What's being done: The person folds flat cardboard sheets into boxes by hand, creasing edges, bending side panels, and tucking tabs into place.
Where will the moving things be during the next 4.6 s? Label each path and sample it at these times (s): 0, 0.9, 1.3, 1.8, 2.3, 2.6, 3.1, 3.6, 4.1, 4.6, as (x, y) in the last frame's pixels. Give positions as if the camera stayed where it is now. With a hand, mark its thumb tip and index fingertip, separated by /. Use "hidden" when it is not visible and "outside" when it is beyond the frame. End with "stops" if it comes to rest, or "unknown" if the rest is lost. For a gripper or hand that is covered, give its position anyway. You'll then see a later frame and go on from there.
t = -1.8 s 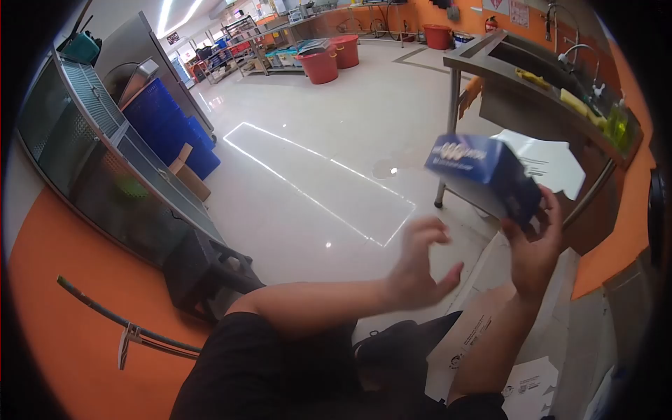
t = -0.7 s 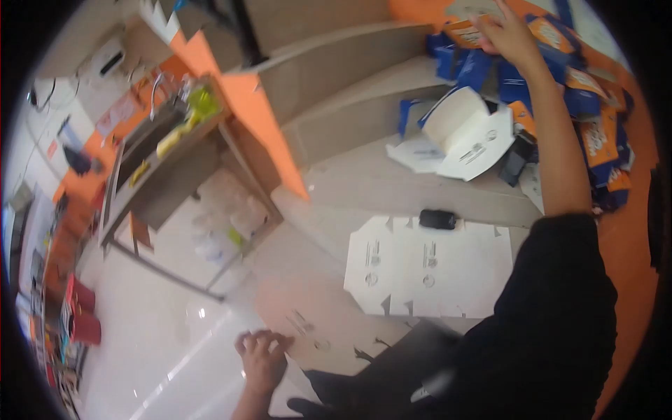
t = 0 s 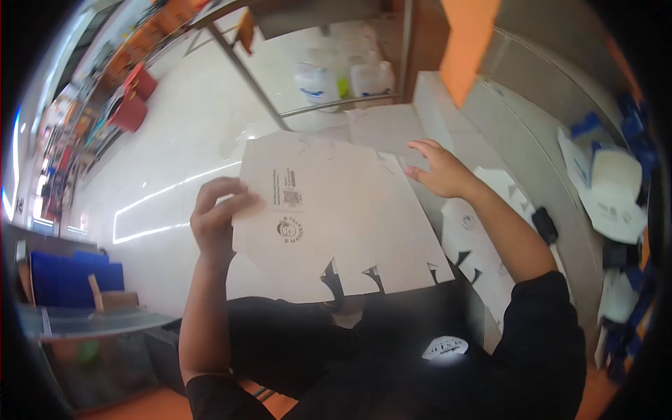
stack of flat cardboard box sheets: (331, 220) (217, 178) (208, 175) (216, 155) (237, 168) (251, 177) (256, 178) (256, 173) (230, 172) (228, 171)
left hand: (255, 211)/(251, 196) (166, 199)/(136, 199) (154, 200)/(148, 194) (163, 185)/(163, 175) (175, 185)/(158, 177) (182, 193)/(156, 181) (182, 192)/(161, 180) (201, 185)/(171, 172) (184, 178)/(176, 172) (189, 179)/(172, 171)
right hand: (409, 168)/(408, 144) (305, 109)/(305, 105) (328, 90)/(329, 103) (324, 100)/(325, 102) (331, 92)/(329, 90) (328, 85)/(329, 87) (324, 90)/(325, 90) (320, 94)/(319, 90) (314, 100)/(314, 97) (311, 104)/(313, 100)

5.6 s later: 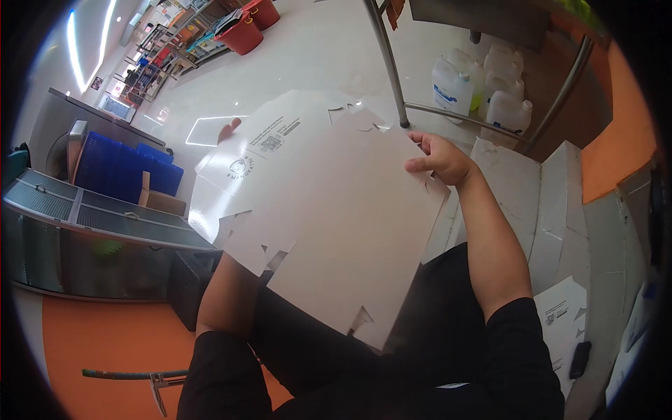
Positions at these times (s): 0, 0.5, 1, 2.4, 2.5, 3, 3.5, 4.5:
stack of flat cardboard box sheets: (320, 210) (336, 115) (355, 114) outside outside (530, 400) (538, 419) outside
small black device: (580, 359) (580, 359) (580, 359) outside outside outside stops
left hand: (229, 162)/(235, 130) (264, 143)/(296, 130) (301, 155)/(300, 150) outside/(501, 415) outside/(492, 414) (514, 388)/(514, 373) (507, 417)/(523, 392) outside/(563, 410)
right hand: (406, 164)/(394, 144) (422, 121)/(419, 101) (415, 132)/(421, 104) outside outside outside outside outside

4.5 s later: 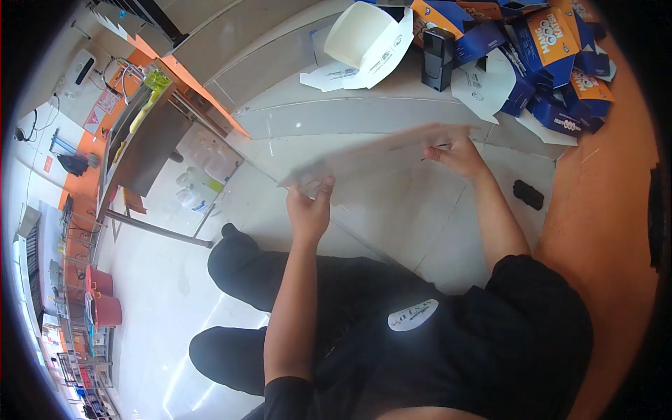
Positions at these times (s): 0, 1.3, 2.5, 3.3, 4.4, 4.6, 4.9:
stack of flat cardboard box sheets: (378, 154) (378, 128) (350, 129) (347, 137) (331, 142) (323, 140) (317, 140)
left hand: (333, 177)/(307, 163) (322, 179)/(299, 170) (305, 181)/(307, 176) (309, 184)/(310, 178) (304, 188)/(306, 181) (302, 188)/(303, 180) (308, 188)/(305, 180)
right hand: (425, 151)/(425, 133) (419, 150)/(419, 128) (436, 111)/(436, 90) (411, 101)/(417, 69) (369, 107)/(383, 99) (382, 85)/(396, 78) (381, 107)/(387, 94)

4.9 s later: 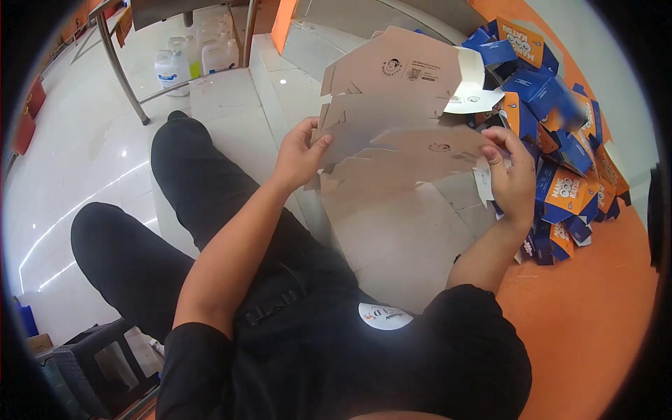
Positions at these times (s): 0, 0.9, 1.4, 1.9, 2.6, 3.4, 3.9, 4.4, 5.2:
stack of flat cardboard box sheets: (397, 110) (399, 131) (384, 120) (396, 127) (395, 134) (408, 133) (406, 120) (400, 124) (408, 122)
left hand: (331, 136)/(331, 127) (337, 138)/(343, 142) (318, 122)/(331, 127) (324, 132)/(332, 135) (344, 164)/(344, 130) (344, 154)/(346, 140) (334, 139)/(327, 119) (337, 140)/(317, 114) (328, 127)/(325, 121)
right hand: (484, 142)/(488, 137) (466, 125)/(473, 112) (489, 177)/(489, 178) (503, 151)/(519, 141) (442, 130)/(478, 81) (501, 161)/(535, 148) (431, 162)/(441, 150) (430, 161)/(448, 149) (453, 158)/(463, 148)

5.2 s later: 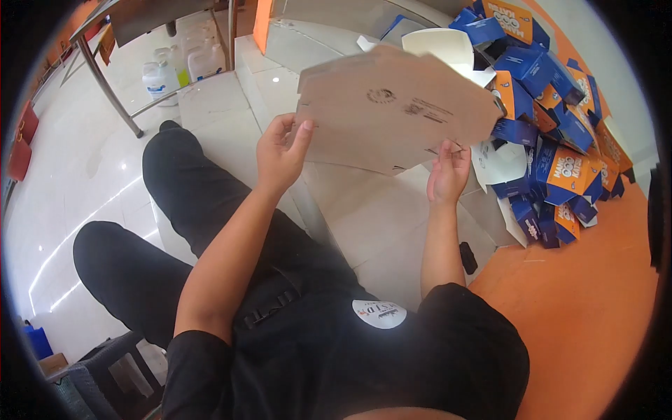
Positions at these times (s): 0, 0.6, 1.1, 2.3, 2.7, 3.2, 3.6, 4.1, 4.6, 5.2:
left hand: (310, 124)/(307, 118) (310, 125)/(306, 118) (310, 124)/(306, 116) (308, 127)/(306, 117) (302, 122)/(298, 112) (302, 125)/(300, 112) (305, 128)/(304, 110) (309, 135)/(306, 118) (318, 132)/(306, 115) (320, 126)/(303, 103)
right hand: (446, 144)/(456, 133) (455, 127)/(486, 120) (464, 156)/(468, 154) (497, 159)/(498, 149) (540, 193)/(539, 186) (549, 180)/(557, 173) (479, 131)/(491, 126) (409, 147)/(424, 129) (418, 158)/(427, 148) (424, 153)/(437, 140)

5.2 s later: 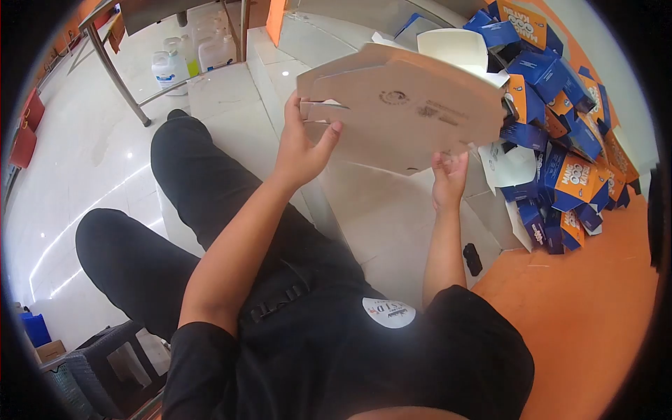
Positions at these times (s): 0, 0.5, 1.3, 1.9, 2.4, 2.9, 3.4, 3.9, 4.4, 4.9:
stack of flat cardboard box sheets: (399, 110) (402, 109) (400, 115) (383, 105) (445, 256) (464, 232) (397, 112) (388, 107) (397, 113) (396, 105)
left hand: (337, 120)/(320, 96) (336, 111)/(331, 101) (309, 103)/(330, 110) (300, 96)/(315, 98) (273, 89)/(284, 87) (294, 92)/(304, 89) (320, 111)/(332, 104) (319, 119)/(317, 112) (330, 122)/(312, 103) (326, 126)/(318, 118)
right hand: (437, 152)/(451, 140) (449, 145)/(459, 130) (464, 125)/(510, 112) (472, 170)/(483, 170) (539, 252)/(544, 234) (552, 214)/(557, 199) (464, 106)/(475, 96) (426, 142)/(442, 127) (414, 159)/(425, 146) (414, 157)/(423, 149)

